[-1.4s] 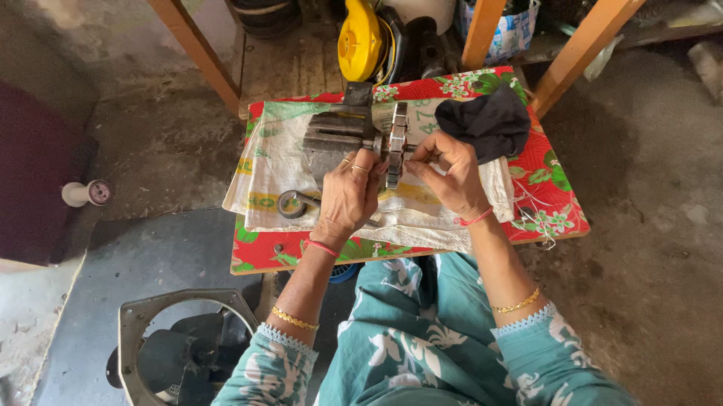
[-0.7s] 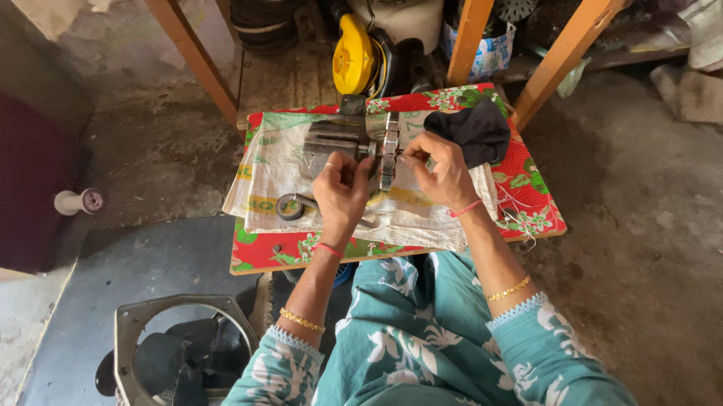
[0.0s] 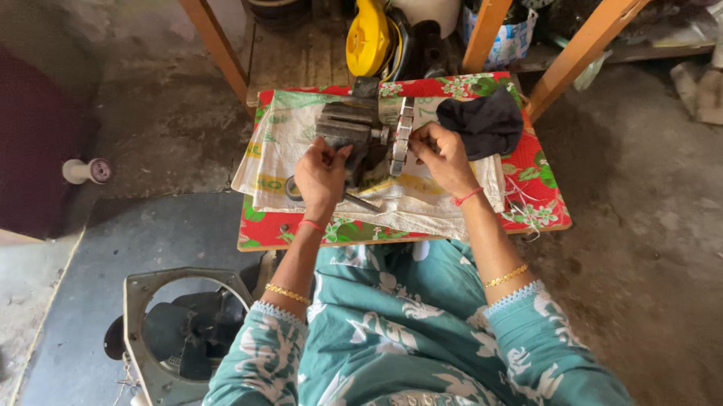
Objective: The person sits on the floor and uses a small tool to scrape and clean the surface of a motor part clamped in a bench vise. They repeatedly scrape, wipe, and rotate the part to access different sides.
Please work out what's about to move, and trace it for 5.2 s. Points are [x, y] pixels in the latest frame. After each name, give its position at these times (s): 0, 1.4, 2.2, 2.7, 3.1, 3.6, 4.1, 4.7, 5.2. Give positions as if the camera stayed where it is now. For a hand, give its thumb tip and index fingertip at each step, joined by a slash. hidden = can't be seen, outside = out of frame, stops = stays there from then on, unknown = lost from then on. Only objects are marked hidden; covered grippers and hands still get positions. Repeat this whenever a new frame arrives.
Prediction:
thin copper wire: [410, 143] [397, 173] [407, 153] [406, 151] [432, 161] [361, 195] [396, 178] [411, 149] [409, 149]
left hand: [346, 148]/[328, 161] [392, 168]/[384, 169] [378, 157]/[365, 166] [359, 154]/[344, 164] [338, 159]/[326, 172] [355, 204]/[342, 207] [383, 180]/[383, 179] [390, 151]/[380, 156] [345, 146]/[338, 154]
right hand: [412, 144]/[413, 145] [408, 176]/[407, 171] [414, 153]/[416, 151] [413, 159]/[412, 154] [441, 150]/[439, 148] [371, 193]/[368, 182] [403, 179]/[403, 178] [418, 155]/[419, 150] [412, 154]/[415, 154]

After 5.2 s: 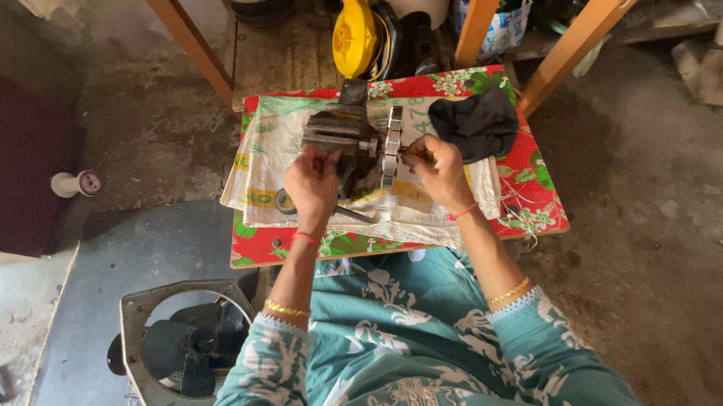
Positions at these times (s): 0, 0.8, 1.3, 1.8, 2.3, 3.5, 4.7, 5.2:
thin copper wire: [402, 152] [357, 203] [410, 159] [400, 152] [345, 187] [400, 167] [359, 112] [360, 114]
left hand: [336, 152]/[329, 160] [334, 214]/[328, 218] [364, 173]/[358, 179] [344, 150]/[334, 159] [320, 199]/[317, 204] [376, 178]/[368, 183] [337, 118]/[328, 122] [340, 119]/[333, 120]
right hand: [405, 157]/[409, 157] [362, 200]/[365, 199] [412, 162]/[418, 158] [404, 152]/[409, 151] [373, 186]/[373, 170] [409, 169]/[410, 165] [374, 132]/[382, 109] [380, 135]/[376, 110]

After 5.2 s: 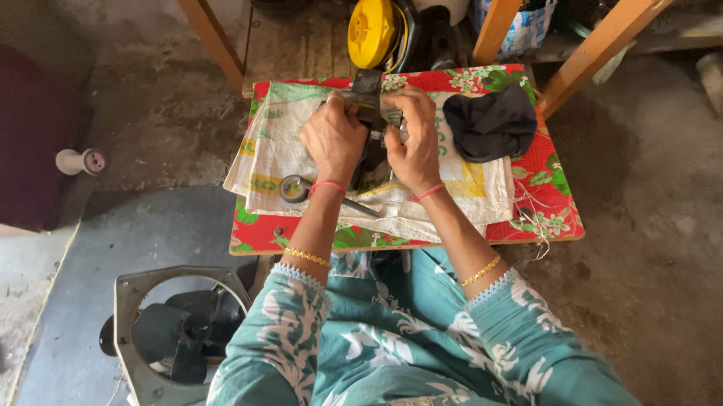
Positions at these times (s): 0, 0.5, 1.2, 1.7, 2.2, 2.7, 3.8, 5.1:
right hand: [392, 128]/[389, 102] [391, 130]/[388, 109] [394, 129]/[391, 114] [390, 127]/[391, 112] [390, 126]/[390, 112] [391, 128]/[391, 113] [390, 127]/[389, 113] [390, 129]/[390, 121]

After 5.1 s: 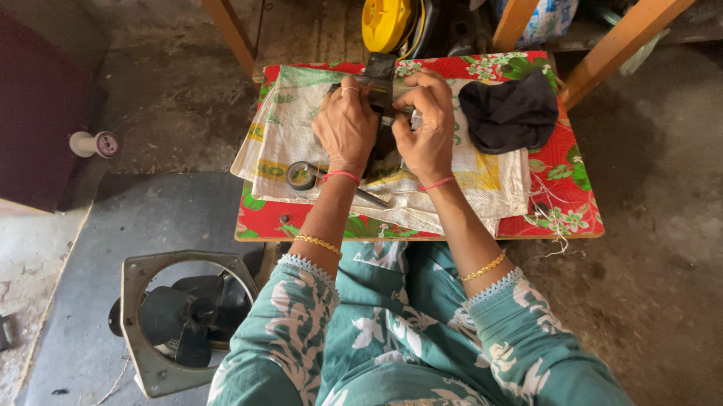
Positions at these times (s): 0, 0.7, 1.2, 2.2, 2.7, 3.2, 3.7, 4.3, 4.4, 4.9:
thin copper wire: [385, 101] [386, 99] [386, 98] [383, 99] [384, 99] [384, 99] [378, 109] [377, 167] [373, 174] [412, 164]
left hand: [365, 87]/[355, 94] [366, 87]/[355, 93] [365, 87]/[356, 93] [361, 86]/[353, 92] [362, 86]/[353, 91] [363, 85]/[353, 93] [370, 97]/[356, 116] [371, 167]/[368, 156] [373, 172]/[376, 146] [389, 165]/[392, 145]
right hand: [403, 117]/[402, 108] [399, 119]/[407, 118] [399, 118]/[409, 118] [397, 118]/[406, 117] [398, 118]/[408, 116] [398, 117]/[407, 115] [387, 131]/[386, 125] [383, 172]/[381, 165] [383, 178]/[380, 173] [423, 167]/[421, 164]

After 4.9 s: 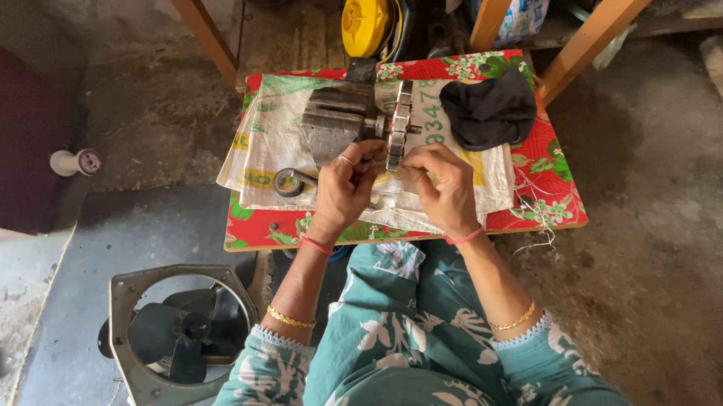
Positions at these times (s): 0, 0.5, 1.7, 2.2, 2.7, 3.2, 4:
thin copper wire: [398, 165] [423, 139] [410, 128] [329, 174] [397, 160] [410, 129] [357, 170]
left hand: [376, 167]/[377, 147] [378, 154]/[379, 136] [298, 150]/[286, 170] [294, 186]/[277, 202] [357, 133]/[357, 146] [376, 139]/[359, 147] [341, 177]/[324, 188]
right hand: [409, 168]/[407, 165] [430, 140]/[436, 141] [415, 130]/[419, 129] [348, 178]/[348, 153] [403, 157]/[409, 160] [414, 132]/[425, 133] [376, 170]/[378, 152]

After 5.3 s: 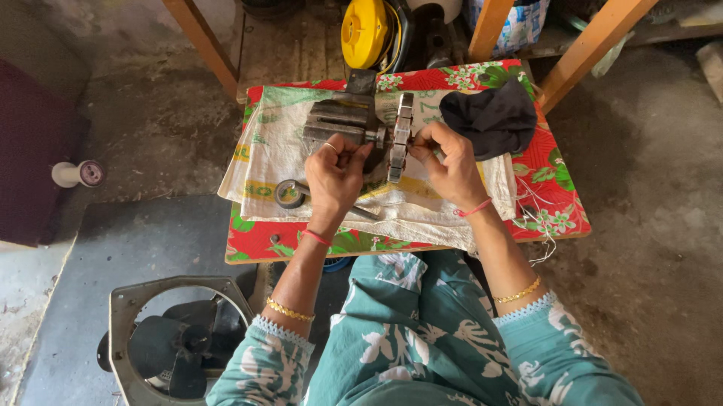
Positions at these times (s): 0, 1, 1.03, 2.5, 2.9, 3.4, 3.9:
thin copper wire: [408, 145] [379, 184] [379, 181] [423, 149] [348, 185] [380, 185] [412, 165]
left hand: [365, 145]/[353, 156] [353, 190]/[348, 194] [355, 187]/[349, 191] [329, 161]/[324, 173] [338, 186]/[338, 193] [365, 188]/[359, 195] [382, 165]/[376, 172]
right hand: [412, 148]/[421, 148] [398, 181]/[402, 179] [399, 179]/[403, 177] [424, 150]/[426, 145] [371, 193]/[358, 170] [396, 193]/[401, 189] [423, 165]/[425, 165]

